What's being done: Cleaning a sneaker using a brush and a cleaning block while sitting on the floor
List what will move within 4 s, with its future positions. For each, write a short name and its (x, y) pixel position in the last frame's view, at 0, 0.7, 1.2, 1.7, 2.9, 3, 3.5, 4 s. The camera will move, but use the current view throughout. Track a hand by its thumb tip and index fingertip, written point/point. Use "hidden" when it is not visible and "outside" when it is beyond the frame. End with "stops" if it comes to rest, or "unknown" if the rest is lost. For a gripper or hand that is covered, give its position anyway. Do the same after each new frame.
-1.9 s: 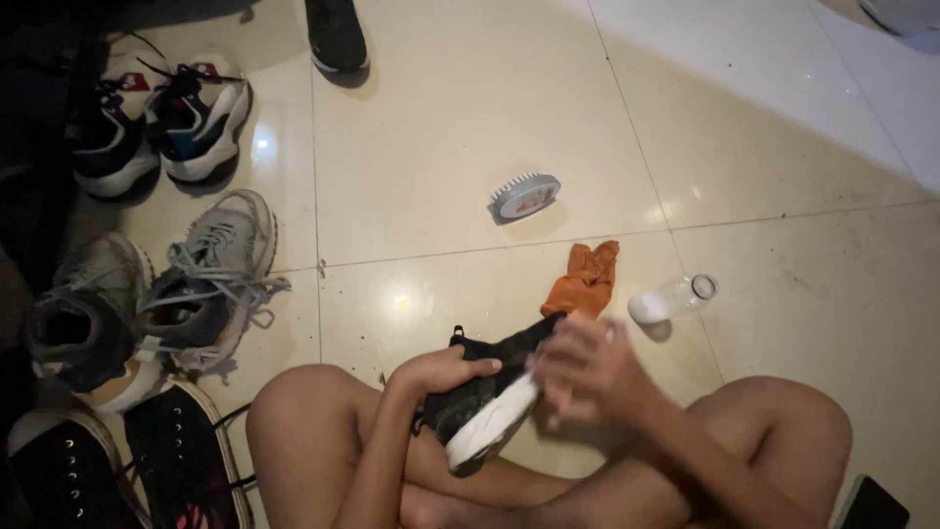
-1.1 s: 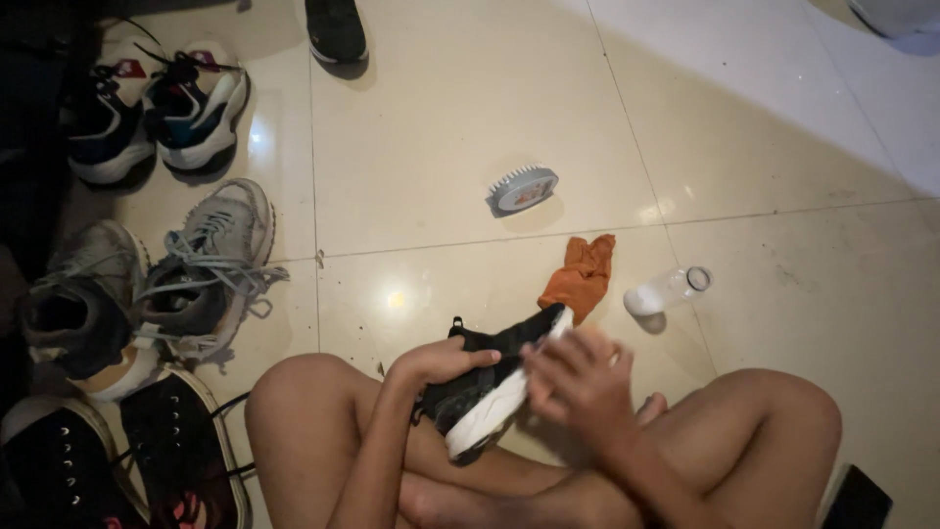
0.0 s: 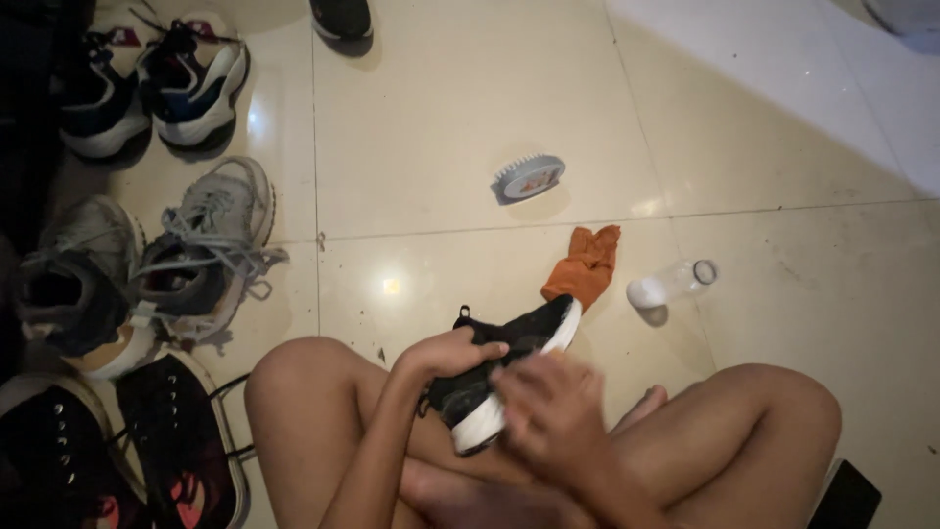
black sneaker with white sole: (492, 373) (502, 368) (512, 366) (513, 371) (502, 379) (499, 379) (497, 381) (492, 369)
wooden shoe brush: (555, 391) (505, 424) (539, 400) (540, 409) (586, 351) (592, 334) (594, 314) (552, 229)
left hand: (507, 348)/(494, 367) (506, 353)/(489, 360) (513, 354)/(491, 364) (514, 356)/(488, 357) (521, 357)/(490, 360) (520, 355)/(489, 357) (530, 356)/(492, 353) (518, 346)/(476, 346)
right hand: (511, 409)/(495, 377) (442, 473)/(435, 453) (478, 442)/(464, 416) (479, 447)/(464, 419) (540, 391)/(528, 372) (560, 363)/(552, 343) (568, 321)/(558, 308) (595, 198)/(569, 204)

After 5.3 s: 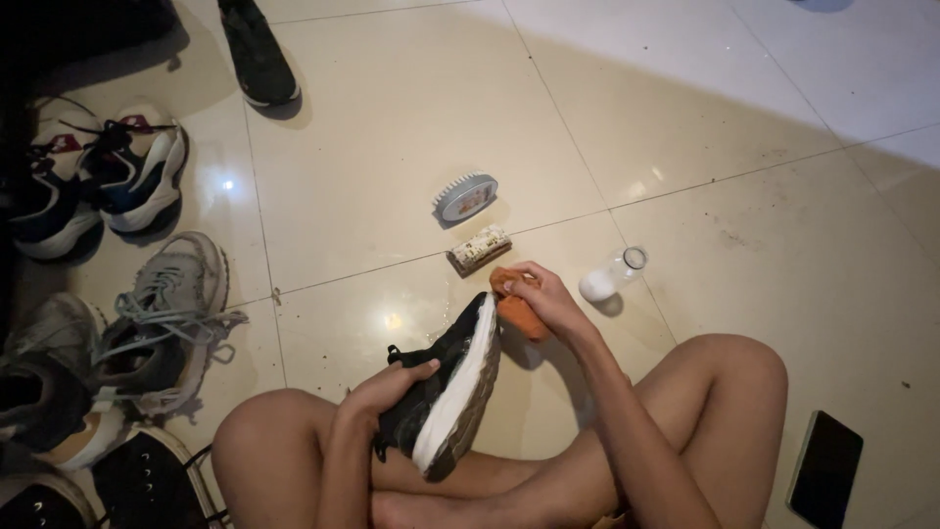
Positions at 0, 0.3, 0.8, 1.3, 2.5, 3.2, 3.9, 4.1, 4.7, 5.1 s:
black sneaker with white sole: (445, 385) (442, 391) (445, 392) (443, 401) (456, 396) (457, 392) (457, 393) (460, 393) (467, 393) (455, 399)
orange cloth: (519, 307) (493, 352) (475, 481) (473, 319) hidden (424, 453) (436, 454) (449, 446) (484, 423) (511, 406)
left hand: (442, 363)/(420, 373) (445, 366)/(424, 376) (437, 367)/(430, 378) (454, 367)/(431, 376) (446, 373)/(445, 392) (449, 381)/(446, 410) (447, 377)/(445, 403) (451, 376)/(450, 406) (455, 377)/(452, 401) (456, 432)/(450, 434)
right hand: (502, 286)/(501, 272) (486, 311)/(476, 296) (483, 426)/(463, 409) (471, 311)/(477, 315) (450, 469)/(462, 481) (432, 462)/(435, 446) (446, 468)/(446, 467) (399, 515)/outside (440, 522)/(444, 518) (529, 363)/(504, 355)

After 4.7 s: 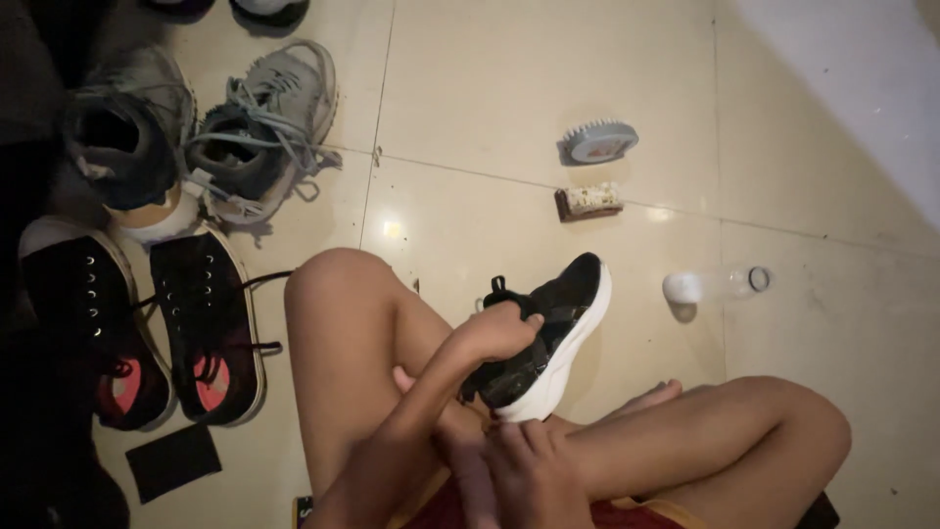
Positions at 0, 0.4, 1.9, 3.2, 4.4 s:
black sneaker with white sole: (543, 336) (549, 339) (527, 316) (528, 355) (533, 362)
orange cloth: (595, 376) (630, 370) hidden (583, 382) (595, 278)
left hand: (544, 317)/(520, 337) (545, 370)/(524, 368) (523, 289)/(507, 316) (517, 337)/(495, 389) (523, 346)/(497, 388)
right hand: (492, 443)/(496, 440) (658, 338)/(623, 319) unknown

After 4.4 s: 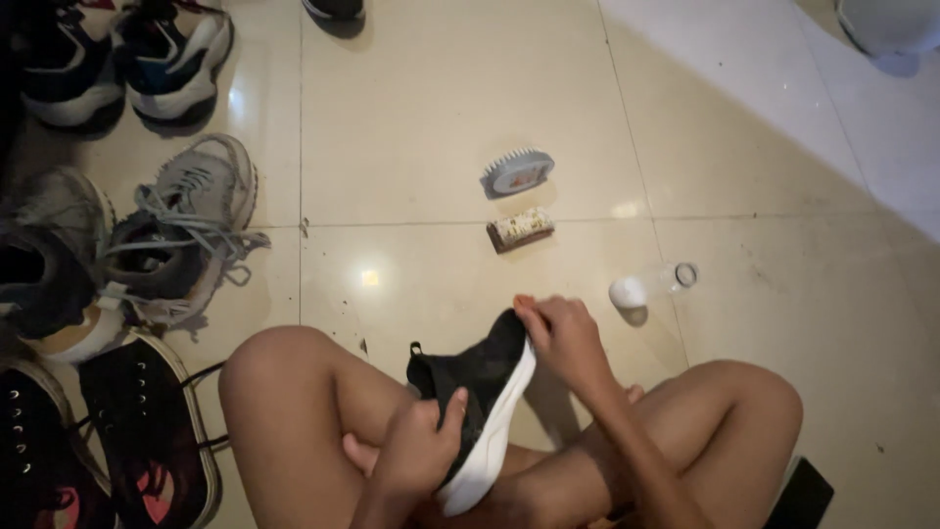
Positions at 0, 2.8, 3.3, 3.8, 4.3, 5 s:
black sneaker with white sole: (479, 403) (471, 373) (470, 401) stops
orange cloth: (524, 306) hidden (570, 342) (515, 382) (464, 511) (572, 378)
left hand: (464, 390)/(450, 436) (453, 387)/(450, 393) (462, 387)/(454, 410) (458, 387)/(447, 419) (456, 381)/(433, 416) (461, 373)/(443, 390)

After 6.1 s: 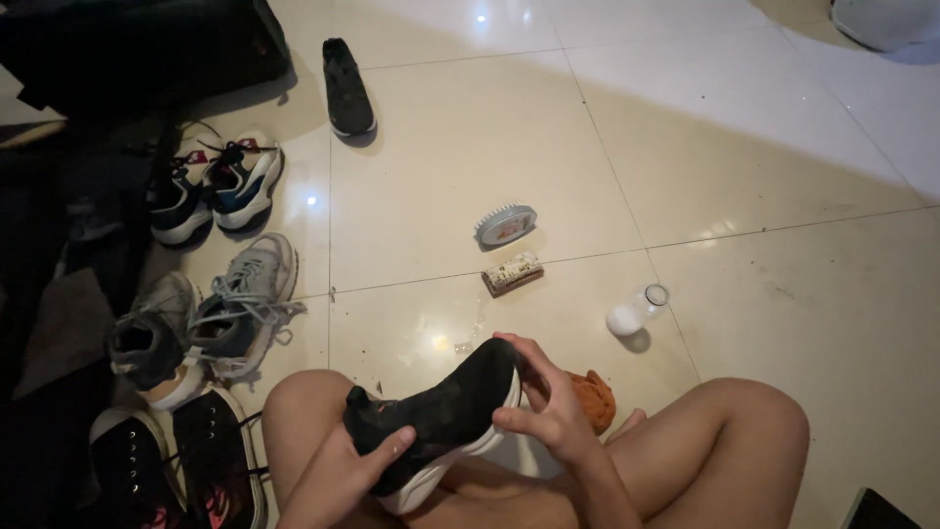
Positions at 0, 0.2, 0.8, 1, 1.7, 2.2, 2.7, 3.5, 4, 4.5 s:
black sneaker with white sole: (441, 420) (434, 425) (428, 434) (424, 432) (428, 437) (426, 434) (446, 384) (442, 420) (408, 446) (441, 396)
left hand: (408, 429)/(405, 418) (398, 424)/(397, 421) (392, 431)/(390, 438) (392, 424)/(393, 429) (395, 430)/(394, 439) (388, 426)/(394, 433) (428, 482)/(417, 456) (398, 374)/(403, 384) (416, 347)/(391, 380) (449, 311)/(443, 329)
right hand: (493, 413)/(493, 339) (487, 413)/(488, 344) (500, 403)/(478, 352) (473, 424)/(474, 348) (482, 408)/(470, 358) (491, 374)/(473, 356) (535, 374)/(526, 331) (473, 467)/(503, 430) (503, 418)/(497, 395) (495, 308)/(558, 271)

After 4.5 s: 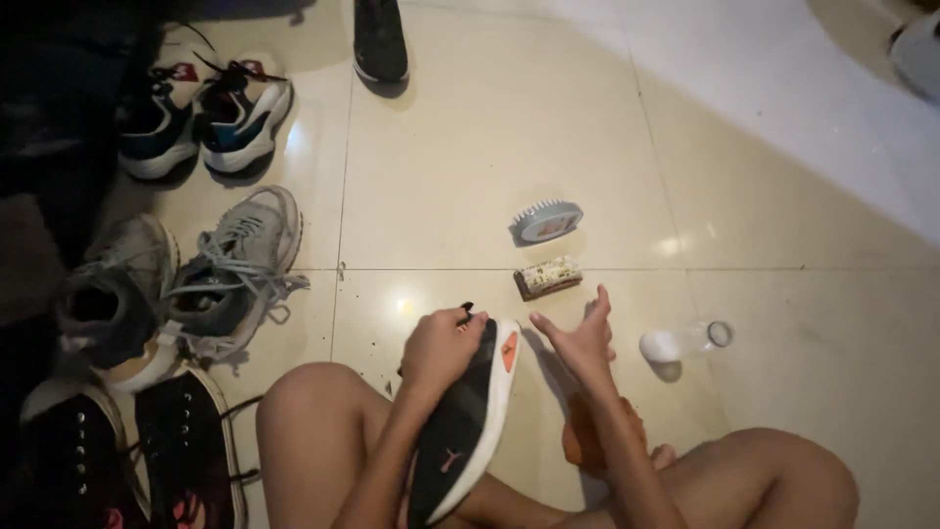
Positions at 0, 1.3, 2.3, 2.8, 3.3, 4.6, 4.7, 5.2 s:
black sneaker with white sole: (466, 419) (477, 389) (485, 450) (479, 457) (479, 448) (500, 371) (500, 377) (503, 382)
wooden shoe brush: (548, 278) (590, 412) (626, 396) (553, 394) (549, 352) (596, 324) (586, 329) (592, 324)
left hand: (486, 323)/(473, 340) (487, 296)/(475, 327) (520, 362)/(503, 384) (518, 349)/(505, 364) (520, 350)/(505, 369) (525, 302)/(513, 318) (526, 305)/(513, 324) (537, 325)/(520, 326)
right hand: (530, 322)/(602, 289) (632, 374)/(580, 342) (625, 409)/(626, 366) (543, 405)/(534, 370) (553, 394)/(531, 357) (575, 351)/(599, 294) (566, 354)/(584, 298) (566, 358)/(579, 306)

